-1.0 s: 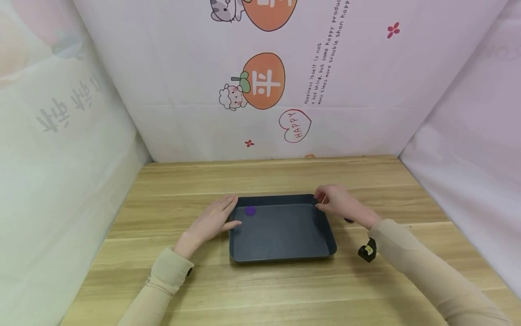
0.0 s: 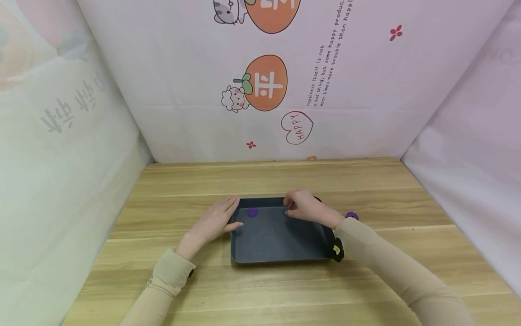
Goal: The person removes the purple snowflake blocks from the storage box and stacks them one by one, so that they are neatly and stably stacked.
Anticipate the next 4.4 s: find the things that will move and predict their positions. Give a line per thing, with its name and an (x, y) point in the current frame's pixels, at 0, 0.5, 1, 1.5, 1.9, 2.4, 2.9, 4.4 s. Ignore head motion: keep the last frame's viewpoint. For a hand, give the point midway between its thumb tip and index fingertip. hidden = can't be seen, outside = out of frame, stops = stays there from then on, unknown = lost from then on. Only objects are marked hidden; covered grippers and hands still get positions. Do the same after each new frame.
right hand: (290, 210) (277, 212) (267, 214) (262, 215) (262, 217) (262, 216) (260, 215) (258, 215)

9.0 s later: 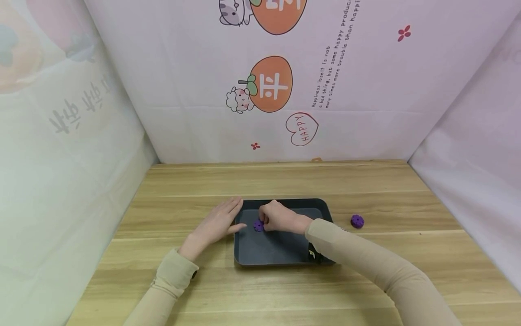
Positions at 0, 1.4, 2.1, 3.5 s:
purple snowflake block: (259, 225) (298, 214) (331, 209) (358, 217)
right hand: (268, 224) (309, 213) (342, 210) (369, 219)

